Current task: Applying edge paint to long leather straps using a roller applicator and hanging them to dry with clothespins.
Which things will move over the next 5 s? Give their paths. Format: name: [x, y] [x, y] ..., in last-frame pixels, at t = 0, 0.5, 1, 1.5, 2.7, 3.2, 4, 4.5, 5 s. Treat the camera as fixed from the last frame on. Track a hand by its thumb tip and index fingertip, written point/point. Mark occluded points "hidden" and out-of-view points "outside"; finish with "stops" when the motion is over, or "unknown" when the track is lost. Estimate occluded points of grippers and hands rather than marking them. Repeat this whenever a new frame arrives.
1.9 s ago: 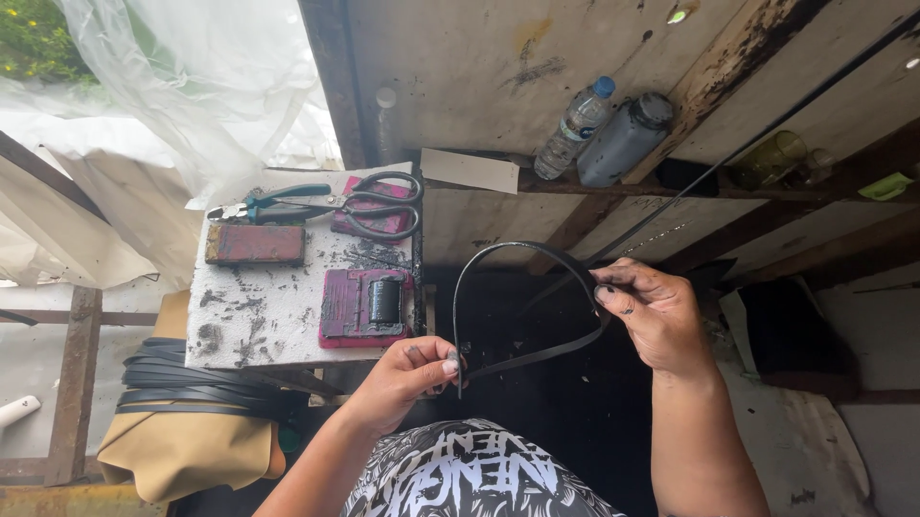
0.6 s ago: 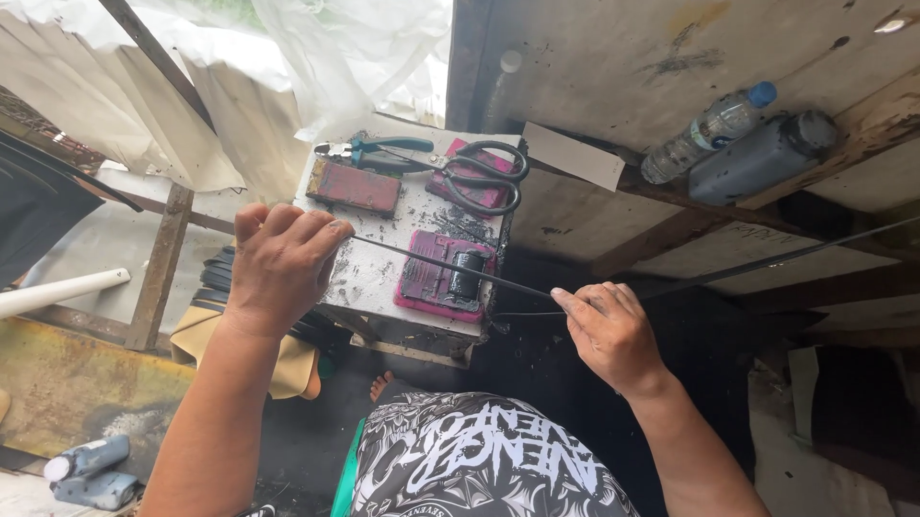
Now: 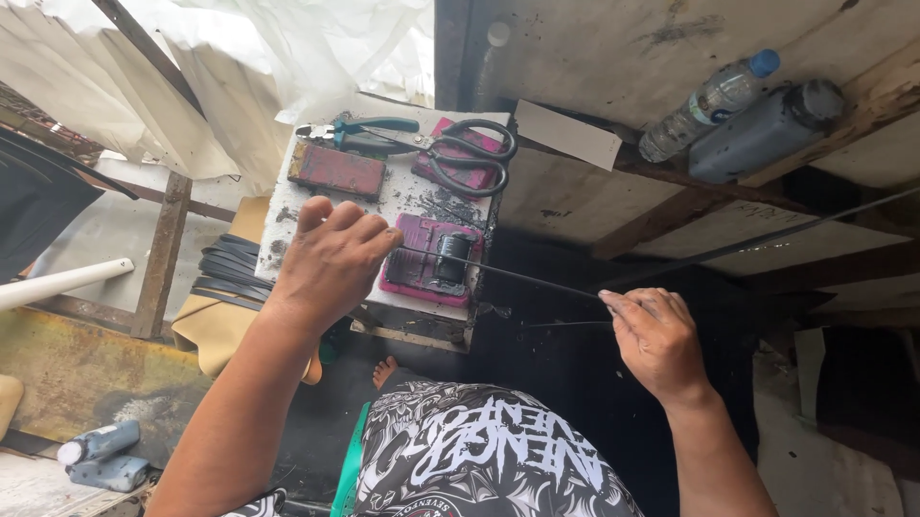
long black leather strap: [503, 273] [580, 292] [718, 360] [841, 378] [826, 432] [797, 470] outside outside outside
left hand: [382, 243]/[382, 249] [453, 252]/[456, 256] [574, 323]/[580, 320] [631, 351]/[629, 358] [593, 387]/[588, 398] [595, 362]/[591, 366] outside outside outside
right hand: [618, 305]/[605, 302] [688, 323]/[678, 321] [841, 428]/[844, 410] [886, 456]/[894, 437] [854, 487]/[864, 463] outside outside outside outside

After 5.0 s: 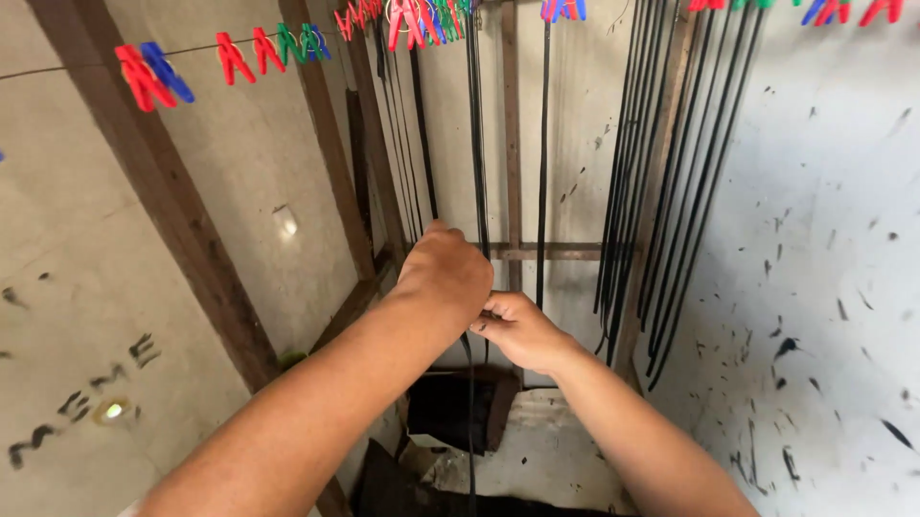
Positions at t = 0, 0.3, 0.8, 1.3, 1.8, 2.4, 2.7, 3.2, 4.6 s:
long black leather strap: [470, 395] [455, 338] [439, 247] [397, 216] [364, 189] [360, 183] [356, 178] [350, 175] [340, 191]
blue plastic clothespin: hidden hidden hidden [329, 54] [325, 40] [321, 24] [319, 49] [324, 51] [327, 48]
left hand: [471, 299]/[456, 297] [458, 248]/[446, 249] [400, 136]/[384, 117] [301, 65]/[305, 52] [318, 65]/[332, 33] [343, 33]/[317, 38] [306, 31]/[304, 26] [328, 27]/[319, 47] [331, 24]/[310, 22]
right hand: [462, 322]/[451, 311] [442, 275]/[437, 271] [423, 202]/[416, 197] [383, 172]/[382, 168] [349, 130]/[344, 121] [336, 121]/[331, 113] [331, 112]/[326, 103] [325, 100]/[320, 90] [394, 242]/[378, 254]

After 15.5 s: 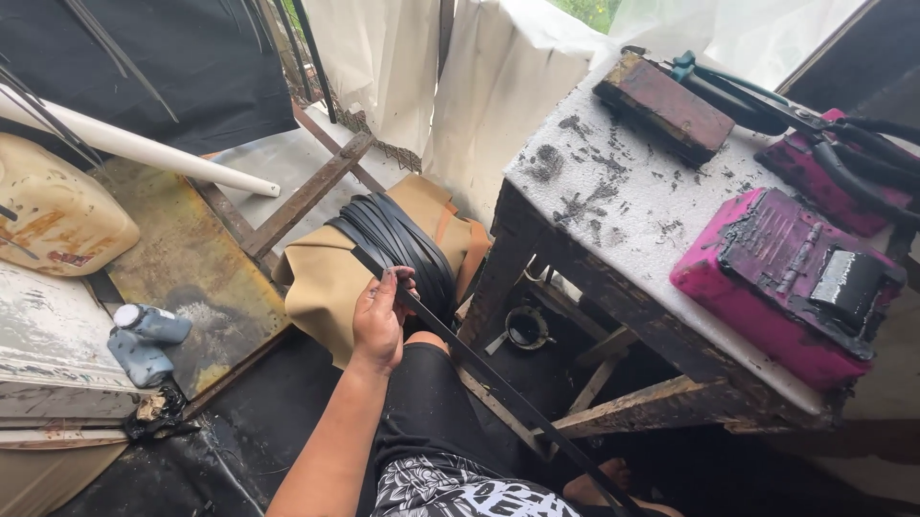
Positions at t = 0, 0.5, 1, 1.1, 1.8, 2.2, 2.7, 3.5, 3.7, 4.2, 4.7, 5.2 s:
long black leather strap: [496, 381] [488, 395] [566, 486] [584, 506] [721, 506] outside [785, 510] [695, 323] [677, 172] [652, 138] [674, 182] [776, 240]
left hand: [386, 273]/[408, 273] [365, 288]/[380, 280] [488, 420]/[501, 392] [574, 497]/[591, 477] [624, 489]/[621, 450] [668, 481]/[664, 477] [663, 476]/[666, 454] [507, 254]/[529, 240] [519, 106]/[533, 73] [526, 67]/[527, 50] [554, 111]/[553, 100] [648, 152]/[629, 150]

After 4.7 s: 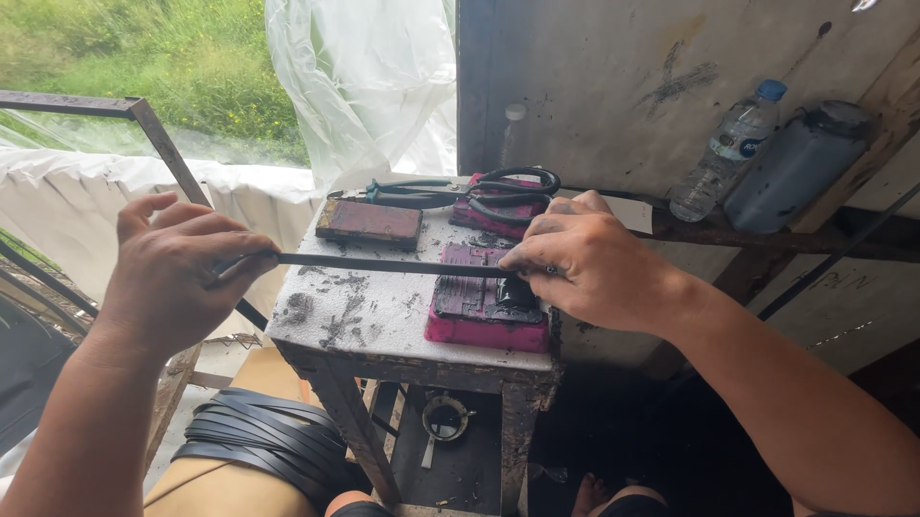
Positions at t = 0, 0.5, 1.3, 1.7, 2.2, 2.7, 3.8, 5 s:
long black leather strap: [381, 266] [459, 267] [582, 279] [617, 282] [584, 266] [515, 254] [433, 266] [628, 286]
left hand: [277, 262]/[272, 254] [353, 256]/[344, 260] [474, 271]/[468, 275] [508, 272]/[500, 272] [460, 248]/[455, 253] [387, 233]/[395, 237] [318, 260]/[318, 254] [514, 271]/[510, 268]
right hand: [524, 277]/[505, 271] [607, 280]/[587, 271] [735, 303]/[723, 290] [767, 308]/[754, 297] [731, 282]/[710, 264] [667, 275]/[642, 261] [573, 271]/[553, 265] [778, 304]/[767, 294]

